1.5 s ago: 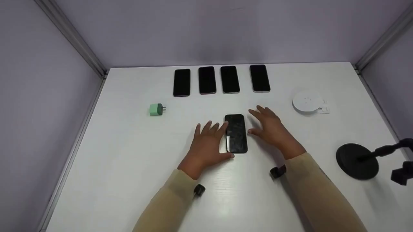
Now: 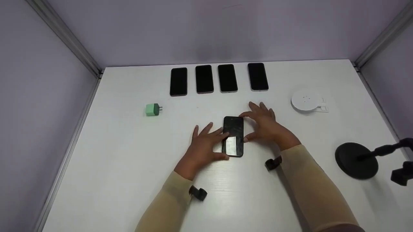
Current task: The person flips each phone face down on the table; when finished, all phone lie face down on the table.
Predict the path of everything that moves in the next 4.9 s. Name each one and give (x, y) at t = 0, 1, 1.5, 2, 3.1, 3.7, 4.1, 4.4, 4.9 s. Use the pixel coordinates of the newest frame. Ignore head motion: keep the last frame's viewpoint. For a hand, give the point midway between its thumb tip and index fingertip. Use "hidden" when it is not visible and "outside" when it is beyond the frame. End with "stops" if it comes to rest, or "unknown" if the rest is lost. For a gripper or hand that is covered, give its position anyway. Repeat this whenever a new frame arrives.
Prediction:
black smartphone: (233, 136) (232, 136) (230, 135) (228, 134) (220, 136) (209, 140) (195, 143) (183, 146) (166, 149)
left hand: (229, 144) (227, 145) (228, 147) (227, 146) (215, 145) (201, 148) (188, 153) (176, 157) (159, 163)
right hand: (242, 127) (240, 125) (235, 123) (231, 121) (225, 124) (216, 129) (203, 133) (191, 136) (173, 139)

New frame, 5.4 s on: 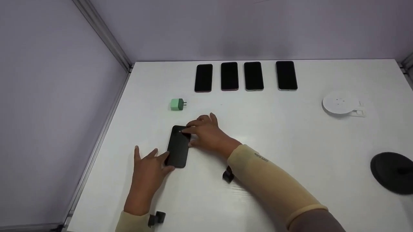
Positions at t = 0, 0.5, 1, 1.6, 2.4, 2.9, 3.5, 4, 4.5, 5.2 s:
light blue smartphone: (286, 75) (286, 75) (286, 75) (286, 75) (286, 75) (286, 78) (281, 103) (277, 133) (280, 145) (281, 145)
left hand: (173, 159) (167, 160) (167, 161) (165, 163) (166, 161) (165, 161) (166, 161) (166, 161) (165, 160) (227, 156)
right hand: (186, 136) (181, 137) (180, 137) (179, 139) (260, 93) (280, 94) (275, 123) (272, 157) (275, 171) (276, 170)

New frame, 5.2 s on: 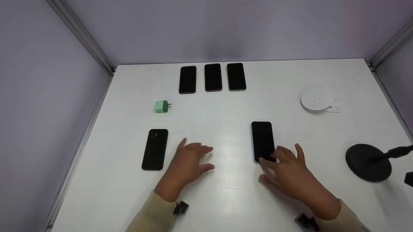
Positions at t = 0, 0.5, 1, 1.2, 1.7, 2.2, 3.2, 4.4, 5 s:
light blue smartphone: (263, 142) (264, 141) (263, 142) (264, 142) (264, 142) (263, 143) (257, 141) (243, 142) (231, 144)
left hand: (213, 155) (256, 152) (258, 152) (258, 152) (258, 151) (256, 152) (257, 151) (236, 149) (223, 151)
right hand: (260, 167) (261, 166) (266, 159) (274, 137) (270, 131) (269, 132) (257, 127) (248, 134) (237, 137)

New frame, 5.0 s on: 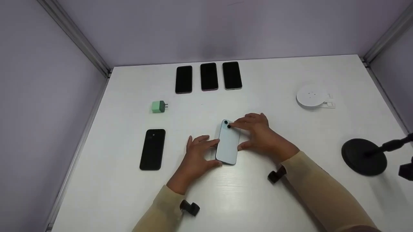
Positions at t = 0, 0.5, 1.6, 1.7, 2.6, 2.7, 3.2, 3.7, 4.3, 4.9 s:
light blue smartphone: (228, 142) (218, 143) (188, 149) (185, 149) (178, 150) stops
light green smartphone: (232, 75) (232, 75) (232, 75) (232, 75) (232, 75) (232, 75) (232, 75) (232, 75) (231, 75) (236, 101)
left hand: (220, 150) (210, 151) (181, 160) (179, 160) (172, 161) stops
right hand: (234, 135) (223, 136) (193, 142) (191, 142) (183, 142) (183, 142) (183, 141) (191, 126) (226, 94) (232, 122)

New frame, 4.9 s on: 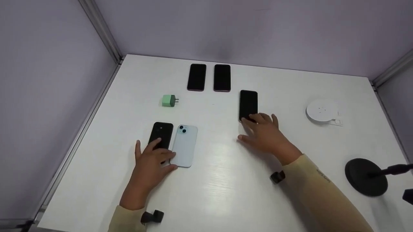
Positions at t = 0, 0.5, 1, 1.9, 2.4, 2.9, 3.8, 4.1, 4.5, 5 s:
light green smartphone: (248, 106) (248, 134) (249, 144) stops
left hand: (176, 158) (176, 159) (184, 156) (243, 157) (242, 158) (242, 159) (241, 158) (245, 155) stops
right hand: (241, 126) (240, 159) (242, 170) (252, 161) (259, 137) (256, 133) (257, 133) (254, 129) (251, 128) (250, 129)

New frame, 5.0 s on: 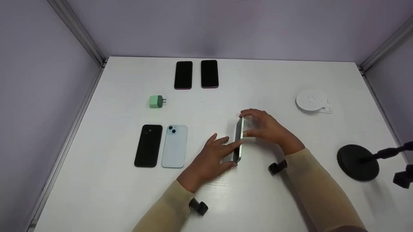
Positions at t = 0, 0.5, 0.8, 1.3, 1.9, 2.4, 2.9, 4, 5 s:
light green smartphone: (239, 139) (238, 139) (233, 137) (229, 137) (219, 139) (216, 140) (207, 143) (202, 146) (201, 147)
left hand: (240, 151) (238, 149) (232, 147) (225, 145) (215, 148) (209, 147) (200, 152) (195, 157) (195, 161)
right hand: (240, 124) (238, 127) (237, 126) (234, 127) (225, 130) (221, 130) (214, 132) (209, 134) (209, 135)

